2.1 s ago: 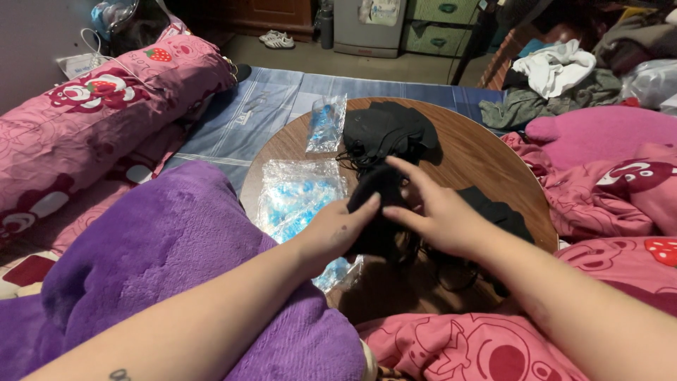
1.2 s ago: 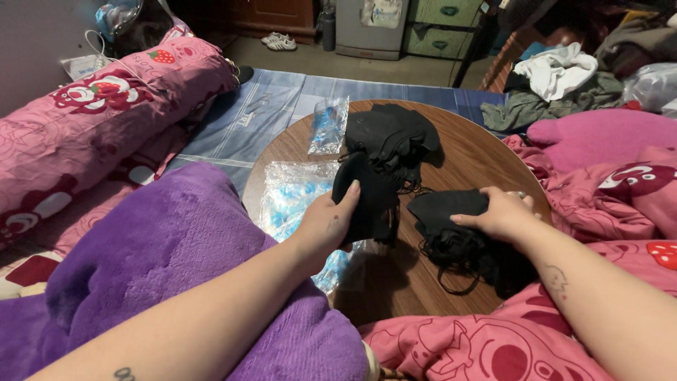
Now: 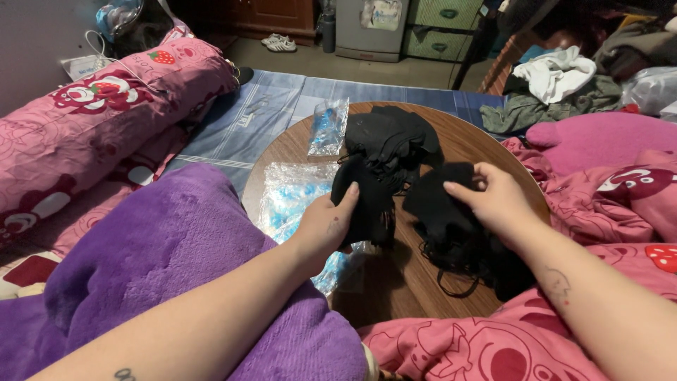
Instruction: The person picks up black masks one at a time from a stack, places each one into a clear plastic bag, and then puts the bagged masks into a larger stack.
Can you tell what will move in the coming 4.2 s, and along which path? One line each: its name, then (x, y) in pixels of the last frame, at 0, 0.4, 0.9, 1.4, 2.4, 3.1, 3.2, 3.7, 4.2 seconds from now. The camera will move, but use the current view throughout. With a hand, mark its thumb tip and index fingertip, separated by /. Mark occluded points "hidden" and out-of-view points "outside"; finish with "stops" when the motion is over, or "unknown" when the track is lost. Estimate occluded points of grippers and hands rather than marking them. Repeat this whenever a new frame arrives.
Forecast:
bunch of black masks: (366, 203) (363, 200) (363, 203) (380, 214) (383, 216) (377, 202) (375, 202) (373, 209) (372, 209)
black face mask: (440, 199) (424, 197) (392, 211) (388, 212) hidden hidden hidden hidden hidden
black face mask: hidden hidden hidden hidden (457, 237) (457, 237) (457, 237) (447, 215) (446, 214)
left hand: (357, 181)/(359, 210) (355, 175)/(359, 205) (375, 170)/(382, 205) (395, 185)/(391, 215) (399, 194)/(392, 223) (364, 177)/(370, 213) (362, 175)/(369, 209) (367, 180)/(370, 213) (367, 181)/(371, 213)
right hand: (445, 187)/(458, 176) (436, 177)/(432, 166) (409, 189)/(414, 187) (400, 190)/(405, 188) (395, 179)/(399, 157) (415, 219)/(408, 198) (424, 216)/(420, 203) (450, 210)/(486, 184) (451, 221)/(485, 192)

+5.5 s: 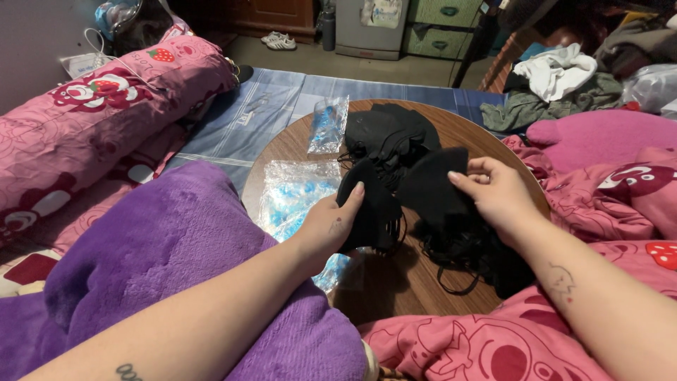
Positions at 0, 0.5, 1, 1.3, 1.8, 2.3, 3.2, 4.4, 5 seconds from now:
bunch of black masks: (370, 207) (367, 207) (364, 204) (376, 214) (385, 219) (388, 219) (383, 215) (380, 204) (377, 200)
black face mask: (436, 190) (426, 188) (390, 215) (389, 218) (388, 219) hidden hidden hidden hidden
left hand: (369, 181)/(368, 208) (363, 178)/(367, 209) (380, 176)/(382, 213) (389, 176)/(387, 215) (402, 200)/(393, 222) (396, 203)/(390, 225) (399, 200)/(393, 220) (381, 186)/(382, 206) (376, 182)/(376, 199)
right hand: (447, 177)/(457, 167) (444, 165)/(445, 161) (412, 194)/(414, 185) (407, 194)/(409, 188) (401, 195)/(404, 190) (401, 169)/(407, 160) (394, 227)/(398, 192) (417, 217)/(413, 183) (419, 209)/(426, 192)

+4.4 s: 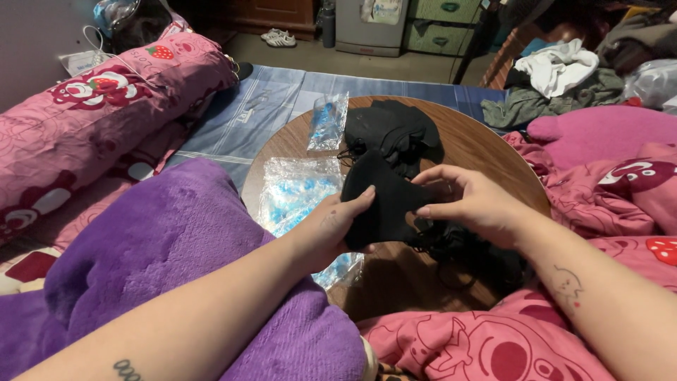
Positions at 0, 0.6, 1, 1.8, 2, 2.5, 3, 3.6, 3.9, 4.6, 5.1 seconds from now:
bunch of black masks: (381, 201) (378, 198) (377, 196) (372, 195) (370, 193) (392, 225) (402, 217) (400, 223) (399, 225) stops
clear plastic bag: (299, 204) (299, 204) (299, 204) (299, 204) (299, 204) (299, 204) (321, 224) (318, 222) (318, 222) (332, 246) (366, 209)
left hand: (381, 183)/(383, 204) (376, 180)/(376, 197) (375, 180)/(375, 195) (369, 175)/(369, 193) (366, 172)/(366, 190) (409, 213)/(398, 228) (321, 198)/(297, 199) (290, 210)/(271, 206) (283, 217)/(269, 209) (315, 210)/(311, 213) (356, 181)/(360, 189)
right hand: (418, 215)/(413, 180) (420, 206)/(426, 189) (425, 188)/(424, 177) (414, 213)/(416, 206) (426, 197)/(427, 193) (401, 208)/(392, 195) (409, 200)/(406, 197) (403, 207)/(402, 206) (403, 210)/(403, 208) (390, 220)/(390, 218) (398, 216)/(394, 203)

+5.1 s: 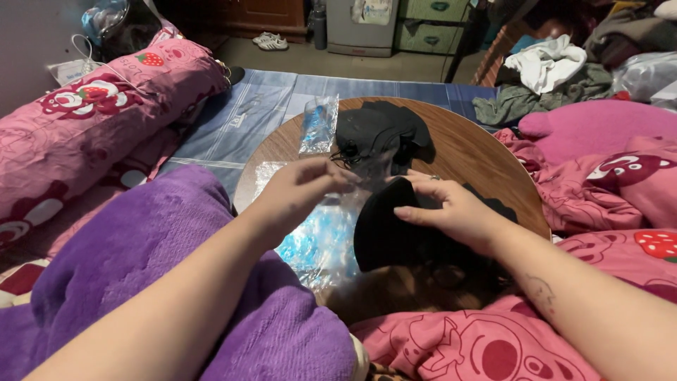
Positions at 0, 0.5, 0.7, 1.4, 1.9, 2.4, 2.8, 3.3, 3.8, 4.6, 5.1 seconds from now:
bunch of black masks: (389, 228) (399, 207) (405, 204) (402, 185) (375, 217) (378, 230) (383, 230) (400, 198) (395, 194) (389, 185) (377, 176)
clear plastic bag: (354, 206) (357, 201) (359, 211) (343, 162) (375, 161) (374, 167) (357, 149) (357, 145) (363, 148) (379, 160) (385, 169)
left hand: (347, 180)/(352, 189) (318, 138)/(352, 186) (342, 151)/(365, 196) (303, 142)/(325, 150) (356, 175)/(364, 168) (361, 178)/(372, 165) (367, 178)/(379, 145) (375, 194)/(391, 166) (374, 190)/(388, 165) (389, 195)/(402, 169) (412, 210)/(423, 184)
right hand: (391, 214)/(386, 201) (405, 181)/(400, 178) (409, 175)/(406, 175) (409, 173)/(413, 168) (379, 215)/(386, 206) (371, 217)/(382, 210) (382, 199)/(377, 200) (403, 170)/(396, 184) (396, 182)/(392, 180) (399, 172)/(404, 179) (395, 181)/(394, 182)

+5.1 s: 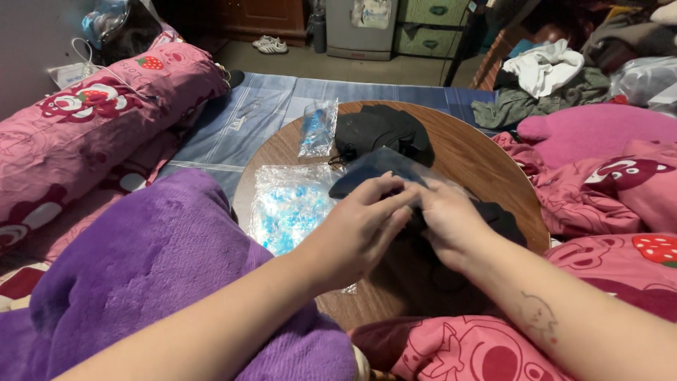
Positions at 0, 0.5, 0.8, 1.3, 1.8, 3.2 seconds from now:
bunch of black masks: (376, 180) (372, 193) (378, 189) (385, 198) (385, 209) (417, 203)
clear plastic bag: (383, 174) (389, 189) (399, 189) (408, 204) (408, 219) (420, 190)
left hand: (410, 213)/(422, 188) (437, 237)/(450, 218) (441, 259)/(453, 230) (341, 182)/(340, 198) (370, 189)/(364, 209) (380, 174)/(392, 189)
right hand: (394, 184)/(393, 185) (406, 204)/(400, 207) (430, 198)/(425, 201) (394, 187)/(404, 189) (384, 211)/(385, 204) (468, 150)/(432, 174)

